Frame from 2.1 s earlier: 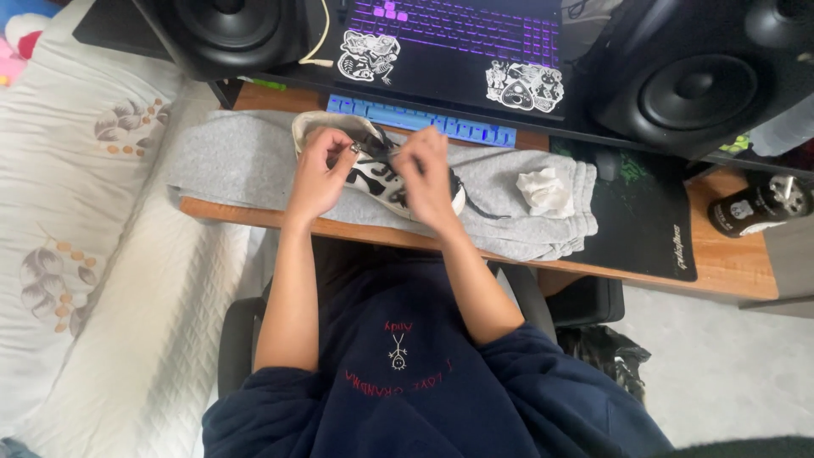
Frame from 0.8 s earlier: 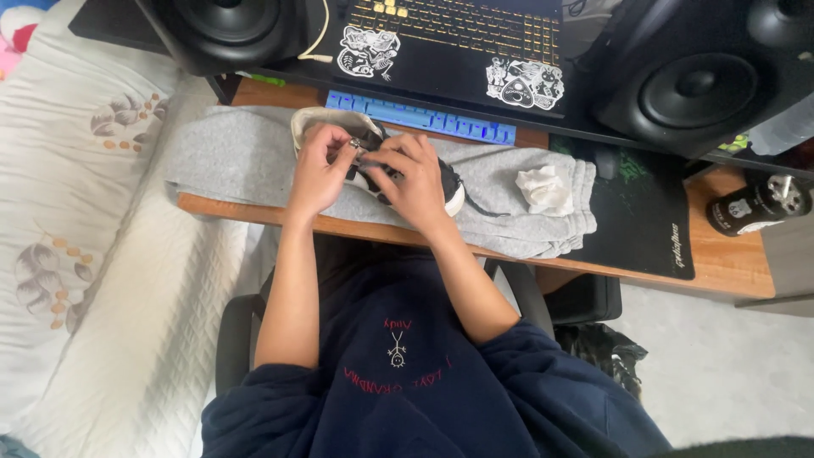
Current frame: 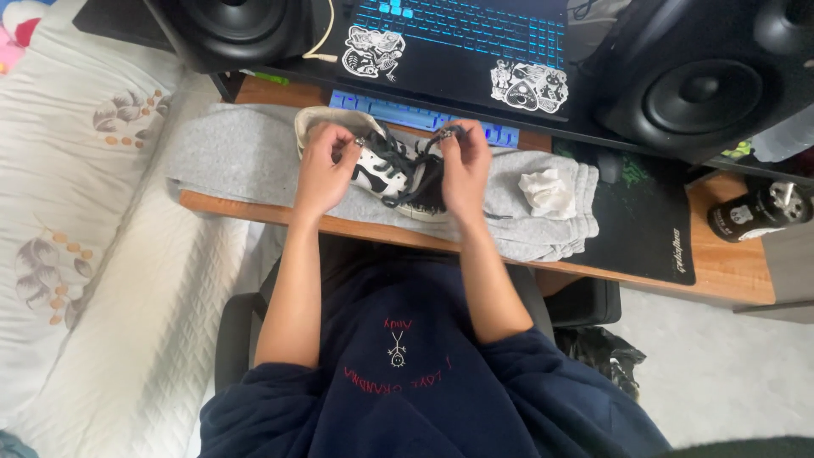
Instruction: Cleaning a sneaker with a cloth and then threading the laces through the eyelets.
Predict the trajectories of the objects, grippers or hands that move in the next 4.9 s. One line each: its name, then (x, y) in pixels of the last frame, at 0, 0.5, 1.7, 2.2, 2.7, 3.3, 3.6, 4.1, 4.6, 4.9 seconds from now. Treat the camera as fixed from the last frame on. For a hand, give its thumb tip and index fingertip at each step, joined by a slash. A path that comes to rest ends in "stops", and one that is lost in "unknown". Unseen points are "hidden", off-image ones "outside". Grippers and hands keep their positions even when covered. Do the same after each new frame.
dark shoelace: (412, 165) (410, 175) (410, 175) (410, 175) (396, 162) (391, 151) (388, 160) (389, 154) (396, 146) (389, 157)
left hand: (357, 145)/(354, 145) (384, 151)/(372, 148) (372, 139)/(369, 137) (369, 140)/(359, 101) (371, 144)/(368, 125) (359, 139)/(367, 133) stops
right hand: (447, 136)/(446, 129) (570, 255)/(581, 249) unknown

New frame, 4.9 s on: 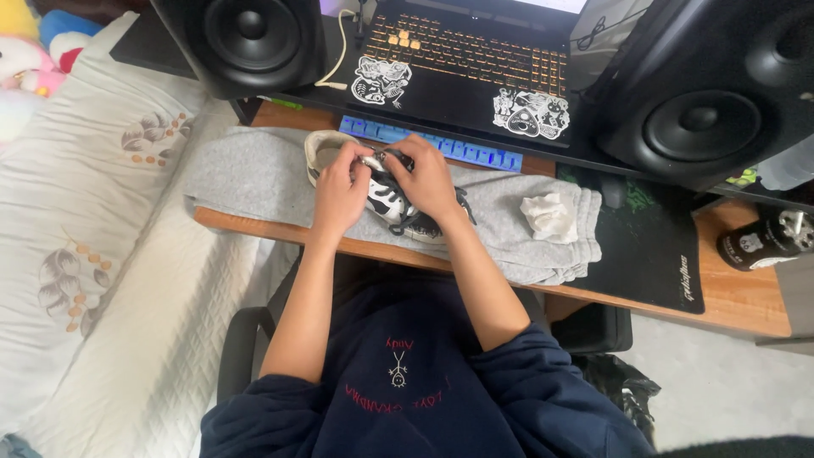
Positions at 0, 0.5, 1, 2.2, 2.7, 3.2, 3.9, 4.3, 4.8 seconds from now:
dark shoelace: (393, 181) (393, 179) (401, 173) (415, 180) (402, 196) (413, 182) (398, 186) (394, 195) (397, 199)
right hand: (385, 156)/(383, 151) (385, 158)/(388, 146) (410, 139)/(411, 130) (444, 129)/(455, 122) (391, 204)/(384, 187) (442, 154)/(430, 150) (398, 180)/(401, 182) (379, 204)/(401, 197) (381, 208)/(393, 204)

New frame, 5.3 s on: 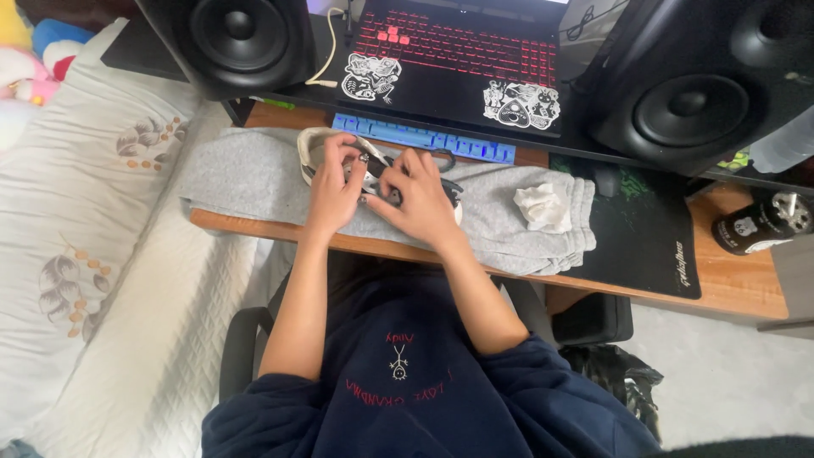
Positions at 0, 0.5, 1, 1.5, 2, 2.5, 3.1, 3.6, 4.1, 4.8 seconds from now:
dark shoelace: (392, 195) (408, 189) (405, 182) (397, 202) (389, 212) (390, 212) (395, 212) (402, 209) (406, 208) (394, 217)
right hand: (368, 201)/(388, 196) (390, 190)/(404, 190) (402, 181)/(412, 191) (379, 185)/(395, 195) (378, 198)/(389, 197) (373, 189)/(387, 193) (376, 185)/(389, 193) (382, 184)/(392, 191) (382, 176)/(391, 189) (371, 191)/(389, 191)

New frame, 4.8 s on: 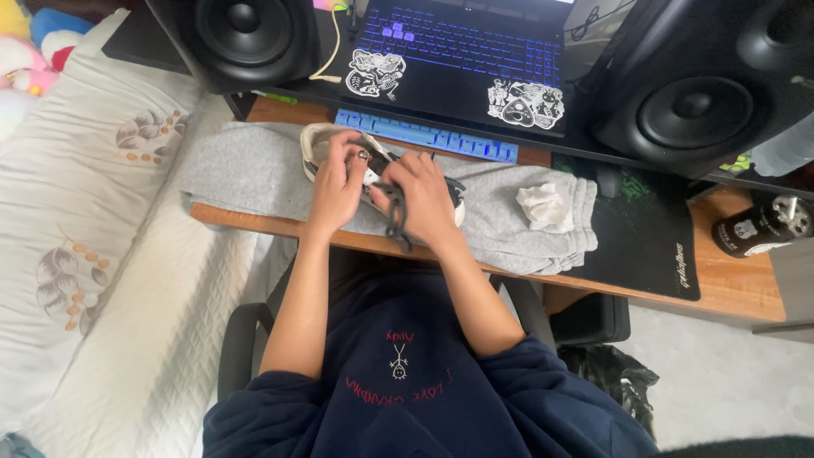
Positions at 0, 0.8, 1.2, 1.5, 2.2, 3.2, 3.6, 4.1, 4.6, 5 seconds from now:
dark shoelace: (397, 214) (400, 217) (398, 197) (399, 197) (397, 197) (398, 195) (398, 186) (397, 187) (397, 187) (397, 195)
left hand: (362, 157)/(359, 139) (358, 157)/(357, 140) (362, 157)/(359, 138) (360, 159)/(377, 139) (360, 160)/(371, 151) stops
right hand: (374, 188)/(392, 188) (420, 228)/(408, 205) (395, 157)/(395, 149) (396, 158)/(397, 158) (396, 157)/(396, 156) (396, 156)/(399, 141) (421, 140)/(418, 136) (413, 143)/(408, 142) (414, 146)/(409, 145) (396, 157)/(393, 153)

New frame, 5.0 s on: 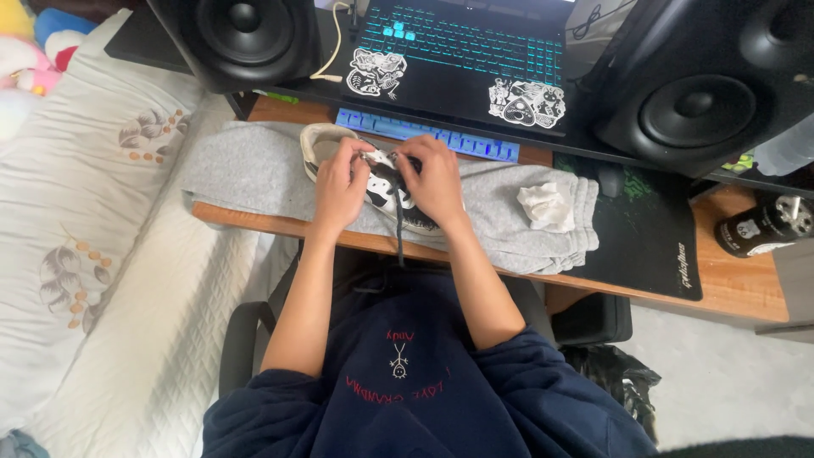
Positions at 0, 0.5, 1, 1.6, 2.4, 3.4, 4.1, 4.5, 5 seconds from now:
dark shoelace: (398, 195) (398, 195) (398, 197) (398, 196) (398, 190) (399, 193) (400, 194) (408, 194) (427, 185)
right hand: (397, 156)/(394, 153) (394, 158)/(391, 152) (394, 156)/(391, 145) (398, 156)/(394, 152) (408, 163)/(401, 136) (400, 154)/(403, 137) (425, 148)/(427, 132) (400, 202)/(405, 190) (449, 135)/(443, 130)

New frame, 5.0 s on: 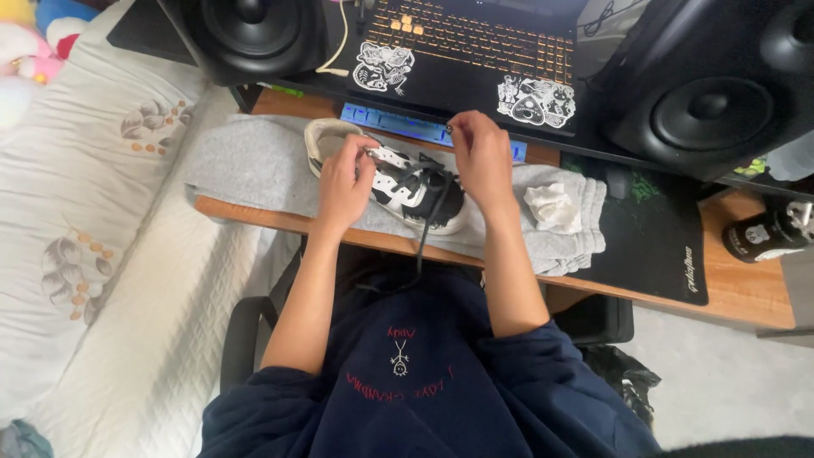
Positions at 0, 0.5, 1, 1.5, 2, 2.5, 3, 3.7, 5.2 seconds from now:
dark shoelace: (432, 184) (419, 202) (422, 198) (427, 182) (416, 193) (420, 196) (418, 194) (430, 195) (439, 210)
right hand: (456, 134)/(451, 129) (401, 190)/(402, 186) (410, 180)/(411, 172) (415, 180)/(414, 168) (395, 192)/(397, 182) (399, 190)/(401, 183) (397, 193)/(408, 181) (420, 179)/(414, 177) (402, 196)/(403, 179)

